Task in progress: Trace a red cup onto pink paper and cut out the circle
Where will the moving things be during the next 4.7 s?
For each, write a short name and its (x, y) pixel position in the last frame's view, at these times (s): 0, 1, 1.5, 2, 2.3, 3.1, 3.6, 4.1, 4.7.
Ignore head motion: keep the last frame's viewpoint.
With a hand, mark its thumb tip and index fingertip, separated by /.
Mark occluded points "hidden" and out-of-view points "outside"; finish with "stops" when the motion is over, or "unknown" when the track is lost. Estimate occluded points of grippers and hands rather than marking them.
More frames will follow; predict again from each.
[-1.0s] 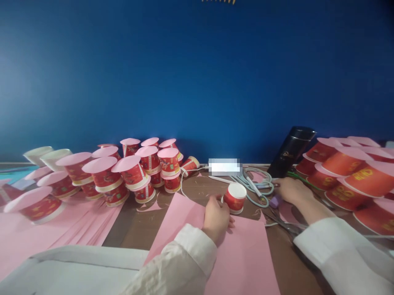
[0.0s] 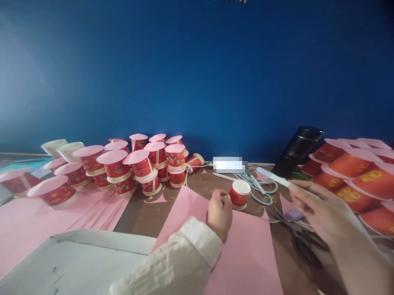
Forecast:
red paper cup with white rim: (239, 194) (239, 194) (239, 194) (239, 194) (238, 194) (248, 198) (229, 181) (233, 182) (238, 187)
white marker pen: (280, 180) (272, 201) (302, 194) (295, 200) (256, 188) (270, 190) (265, 220) (259, 207) (255, 216)
light blue marker cap: (263, 171) (256, 212) (257, 218) (213, 187) (213, 189) hidden hidden hidden hidden
left hand: (228, 196)/(228, 196) (257, 215)/(254, 224) (258, 220)/(253, 231) (215, 186)/(217, 186) (218, 188)/(209, 183) (233, 192)/(237, 196) (227, 190)/(230, 192) (232, 193)/(235, 194) (224, 190)/(227, 194)
right hand: (287, 190)/(284, 187) (264, 196)/(258, 206) (301, 180)/(297, 192) (278, 190)/(277, 184) (237, 196)/(251, 176) (263, 190)/(262, 177) (250, 210)/(246, 197) (247, 204)/(248, 193) (245, 209)/(242, 201)

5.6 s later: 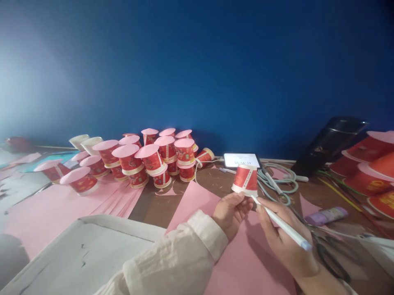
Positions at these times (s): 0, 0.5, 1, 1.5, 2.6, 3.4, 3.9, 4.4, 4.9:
white marker pen: (280, 222) (279, 220) (285, 219) (284, 220) (287, 218) (286, 216) (284, 215) (278, 211) (275, 209)
left hand: (245, 192)/(245, 193) (249, 195)/(249, 198) (250, 195)/(251, 197) (253, 198)/(255, 201) (249, 194)/(252, 198) (251, 195)/(254, 197) (250, 195)/(253, 198) (249, 196)/(250, 195) (248, 196)/(248, 196)
right hand: (260, 211)/(258, 200) (260, 210)/(257, 199) (264, 206)/(262, 198) (263, 207)/(260, 199) (265, 205)/(263, 196) (265, 204)/(263, 197) (264, 204)/(262, 196) (262, 203)/(260, 196) (260, 203)/(257, 197)

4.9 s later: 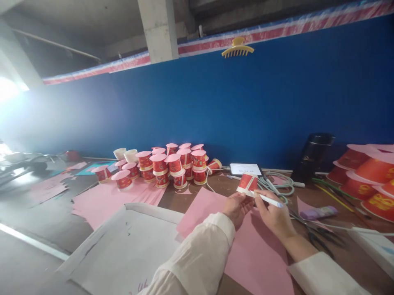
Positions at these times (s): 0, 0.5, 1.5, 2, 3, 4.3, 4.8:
white marker pen: (268, 199) (267, 200) (274, 199) (263, 203) (277, 201) (269, 201) (268, 202)
left hand: (248, 192)/(249, 193) (246, 191)/(247, 193) (240, 191)/(243, 192) (243, 190)/(246, 191) (250, 193)/(251, 195) stops
right hand: (256, 195)/(255, 192) (255, 196)/(254, 192) (263, 195)/(264, 185) (259, 201)/(253, 188) (265, 196)/(261, 189) (258, 197)/(256, 193) (257, 198)/(256, 193)

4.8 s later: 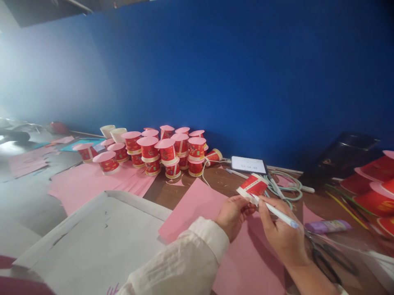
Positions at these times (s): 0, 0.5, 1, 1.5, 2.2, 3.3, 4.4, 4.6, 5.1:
white marker pen: (275, 211) (276, 212) (277, 212) (278, 213) (279, 213) (280, 213) (279, 213) (283, 214) (280, 214)
left hand: (253, 197)/(253, 199) (250, 198)/(249, 199) (249, 196)/(249, 198) (249, 196)/(250, 195) (247, 196)/(249, 194) (243, 196)/(244, 194) (244, 196)/(245, 193) (244, 195)/(246, 192) (249, 197)/(251, 194)

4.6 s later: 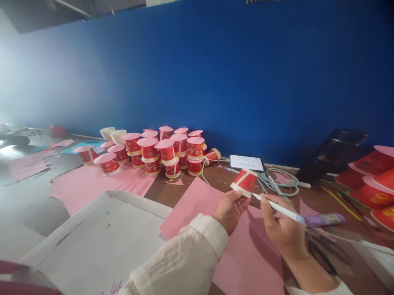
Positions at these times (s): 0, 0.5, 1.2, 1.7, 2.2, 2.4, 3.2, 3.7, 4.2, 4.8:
white marker pen: (279, 208) (275, 208) (269, 207) (268, 207) (268, 206) (271, 206) (272, 206) (271, 206) (272, 205) (267, 207)
left hand: (242, 191)/(243, 188) (246, 193)/(248, 190) (252, 195)/(252, 192) (252, 194)/(253, 193) (253, 194)/(255, 194) (253, 193)/(254, 194) (251, 193)/(252, 193) stops
right hand: (263, 200)/(261, 196) (261, 200)/(258, 192) (257, 201)/(253, 194) (257, 200)/(254, 194) (256, 200)/(253, 195) (257, 199)/(254, 193) (257, 199)/(255, 194) (257, 200)/(254, 194) (259, 199)/(257, 193) (255, 200)/(253, 195)

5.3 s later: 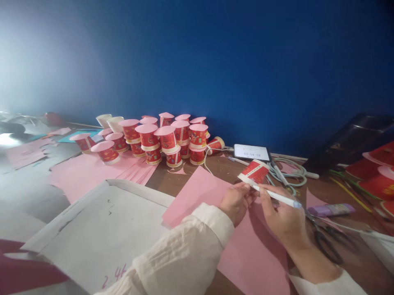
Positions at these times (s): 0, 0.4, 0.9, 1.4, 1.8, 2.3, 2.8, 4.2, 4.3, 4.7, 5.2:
white marker pen: (278, 197) (283, 196) (283, 196) (286, 195) (283, 196) (287, 196) (291, 196) (285, 198) stops
left hand: (254, 183)/(257, 182) (253, 183)/(257, 181) (254, 183)/(258, 181) (251, 183)/(255, 181) (252, 185)/(257, 182) (248, 183)/(254, 181) (245, 182)/(250, 181) (250, 185)/(257, 184) stops
right hand: (263, 190)/(260, 185) (267, 189)/(264, 183) (267, 188)/(263, 183) (270, 188)/(267, 183) (267, 189)/(263, 183) (269, 188)/(266, 184) (273, 188)/(271, 184) (269, 190)/(265, 184) stops

